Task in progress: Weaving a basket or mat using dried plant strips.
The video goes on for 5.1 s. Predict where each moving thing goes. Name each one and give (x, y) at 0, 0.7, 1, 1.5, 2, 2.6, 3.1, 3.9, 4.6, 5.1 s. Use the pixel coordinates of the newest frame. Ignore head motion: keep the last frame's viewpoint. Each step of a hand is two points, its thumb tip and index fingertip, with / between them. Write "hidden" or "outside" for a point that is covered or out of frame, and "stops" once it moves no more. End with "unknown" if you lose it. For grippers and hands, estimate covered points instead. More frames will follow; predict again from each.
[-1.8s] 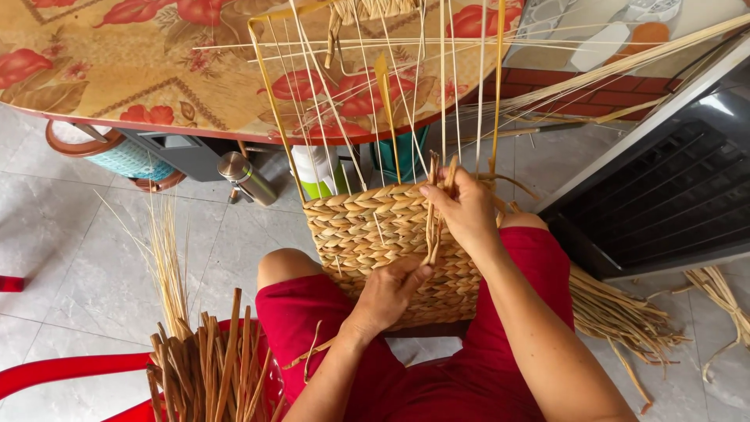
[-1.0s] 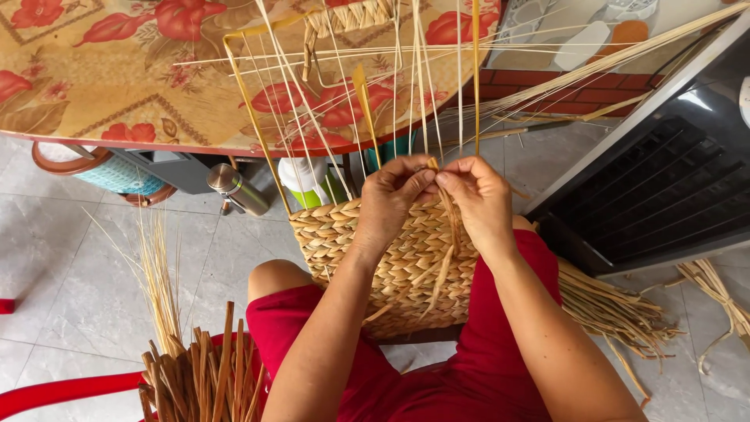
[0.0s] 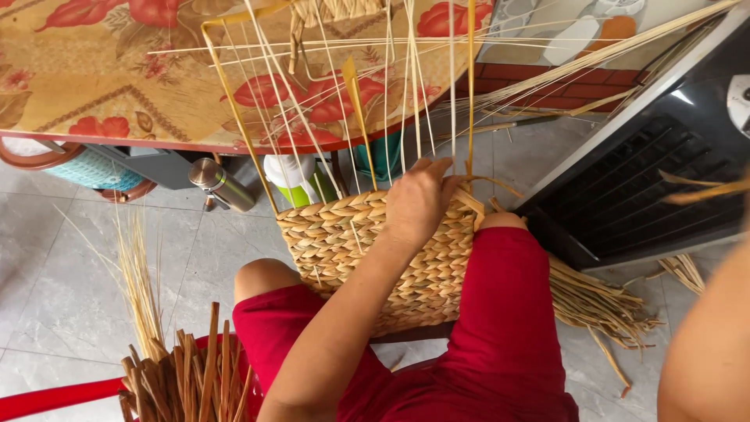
dried plant weaving strands: (469, 199) (464, 204) (492, 225) (515, 217) (510, 204) (496, 196) (496, 198) (488, 180) (467, 140) (445, 151)
left hand: (455, 175)/(451, 166) (456, 182)/(450, 181) (455, 167)/(450, 163) (470, 181)/(465, 171) (462, 172)/(453, 177) (456, 165)/(450, 166) (448, 156)/(446, 146) (465, 158)/(455, 162) (457, 149)/(436, 128) (451, 174)/(433, 153)
right hand: (652, 122)/(650, 116) (465, 184)/(470, 175) (468, 205)/(483, 189) (482, 182)/(477, 169) (503, 170)/(497, 164) (474, 153)/(465, 136) (530, 136)/(522, 137) (479, 177)/(471, 168) (469, 175)/(462, 161) (459, 176)/(460, 162)

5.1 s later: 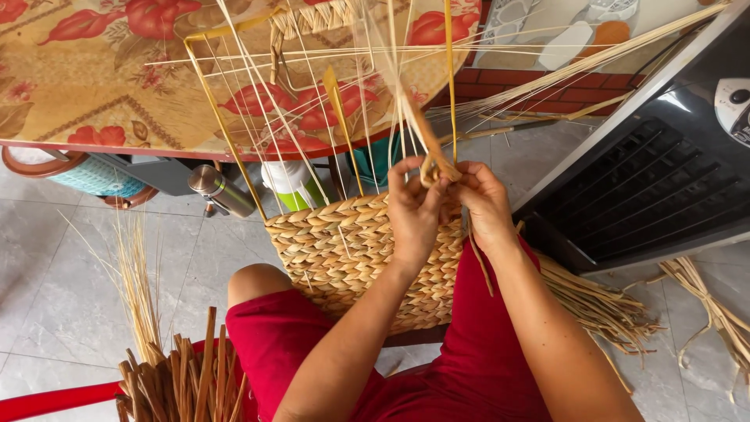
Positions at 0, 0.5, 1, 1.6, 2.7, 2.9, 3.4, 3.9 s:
dried plant weaving strands: (436, 158) (441, 200) (423, 239) (438, 199) (425, 197) (410, 193) (377, 166) (401, 168)
left hand: (441, 182)/(424, 161) (423, 242)/(432, 222) (340, 366)/(346, 367) (439, 169)/(436, 167) (423, 208)/(419, 182) (408, 203)/(401, 200) (408, 173)/(420, 175) (429, 171)/(427, 167)
right hand: (451, 183)/(452, 170) (454, 187)/(453, 177) (463, 191)/(455, 172) (457, 168)/(452, 163) (463, 164)/(458, 156) (438, 193)/(431, 171) (430, 183)/(428, 176) (433, 175)/(432, 170)

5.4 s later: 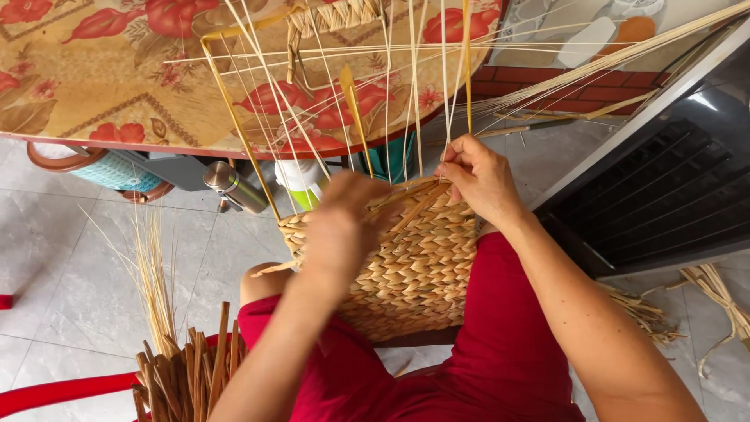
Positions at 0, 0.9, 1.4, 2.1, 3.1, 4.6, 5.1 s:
dried plant weaving strands: (404, 205) (375, 202) (390, 199) (393, 200) (372, 198) (386, 160) (385, 200)
left hand: (397, 207)/(382, 188) (406, 207)/(395, 204) (333, 177)/(366, 188) (394, 192)/(383, 149) (398, 196)/(395, 191) (406, 183)/(413, 157) (372, 201)/(360, 204)
right hand: (441, 166)/(446, 162) (451, 163)/(444, 161) (426, 186)/(425, 182) (422, 180)/(414, 180) (440, 157)/(437, 157) (407, 181)/(407, 178) (408, 178)/(409, 175)

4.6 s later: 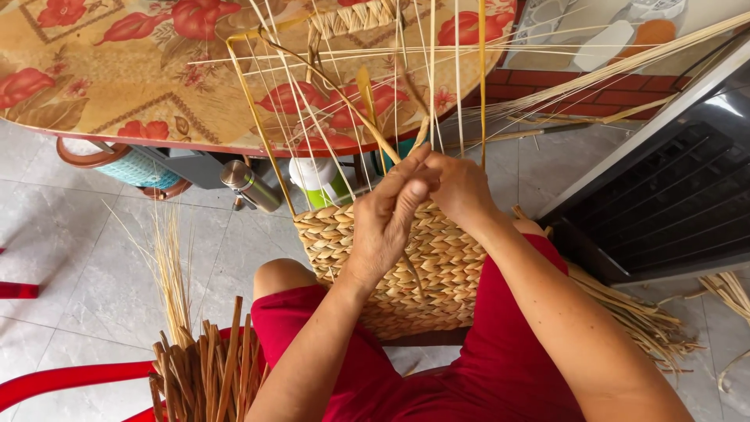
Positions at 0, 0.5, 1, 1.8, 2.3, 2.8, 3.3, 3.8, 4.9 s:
dried plant weaving strands: (396, 158) (394, 198) (363, 202) (390, 192) (377, 204) (371, 217) (383, 204) (384, 169) (373, 186)
left hand: (416, 179)/(423, 155) (382, 198)/(370, 200) (387, 211)/(395, 181) (406, 170)/(400, 160) (368, 204)/(361, 200) (323, 232)/(312, 222) (383, 197)/(377, 198) (386, 211)/(380, 196) (372, 189)/(371, 187)
right hand: (416, 179)/(416, 177) (417, 177)/(419, 174) (435, 165)/(432, 162) (418, 176)/(417, 168) (405, 183)/(402, 177) (404, 174)/(407, 167) (399, 194)/(389, 183) (398, 182)/(404, 169) (415, 184)/(409, 173)

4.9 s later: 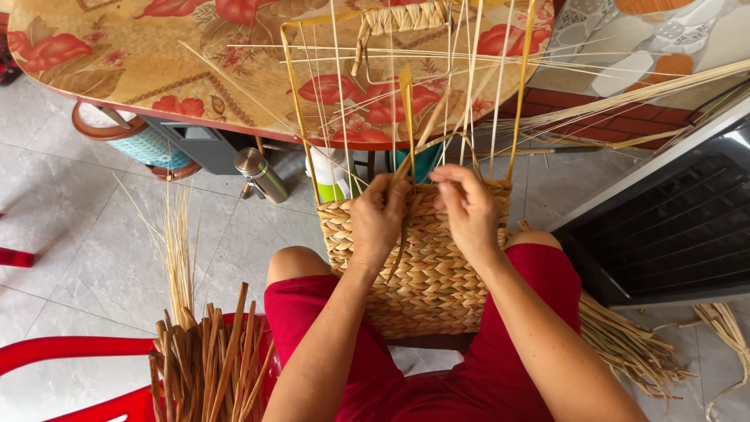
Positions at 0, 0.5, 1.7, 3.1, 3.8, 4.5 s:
woven basket panel on yellow wire frame: (414, 240) (414, 243) (419, 244) (415, 259) (422, 260) (426, 257)
dried plant weaving strands: (402, 182) (383, 208) (387, 214) (383, 226) (391, 218) (397, 218)
left hand: (401, 185)/(399, 183) (340, 208)/(344, 207) (339, 231)/(352, 230) (333, 246)/(347, 245) (369, 202)/(371, 200) (365, 227)/(336, 186)
right hand: (444, 184)/(439, 172) (505, 212)/(508, 197) (507, 225)/(495, 226) (560, 218)/(547, 217) (583, 411)/(550, 414) (432, 197)/(423, 182)

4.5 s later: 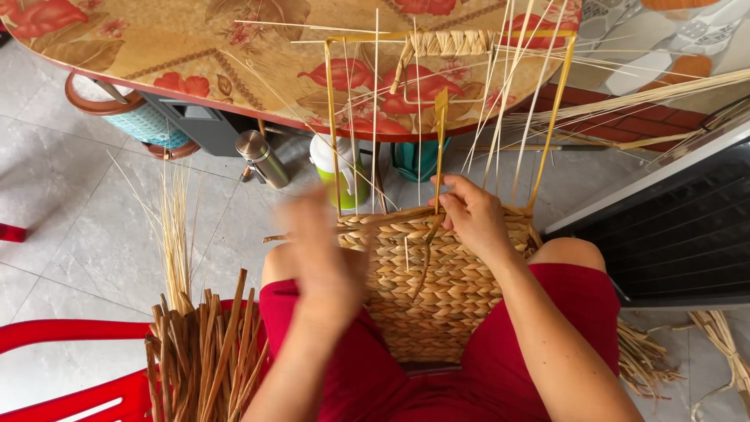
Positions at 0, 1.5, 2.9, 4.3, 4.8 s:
dried plant weaving strands: (404, 218) (404, 222) (387, 239) (400, 225) (401, 224)
long dried plant strip: hidden hidden (212, 344) (334, 264) (335, 263)
left hand: (375, 229)/(349, 186) (397, 216)/(388, 213) (215, 337)/(219, 341) (385, 201)/(383, 200) (381, 203)/(379, 195)
right hand: (442, 198)/(433, 182) (424, 205)/(423, 200) (422, 199)/(425, 198) (417, 223)/(415, 210) (415, 225)/(417, 216)

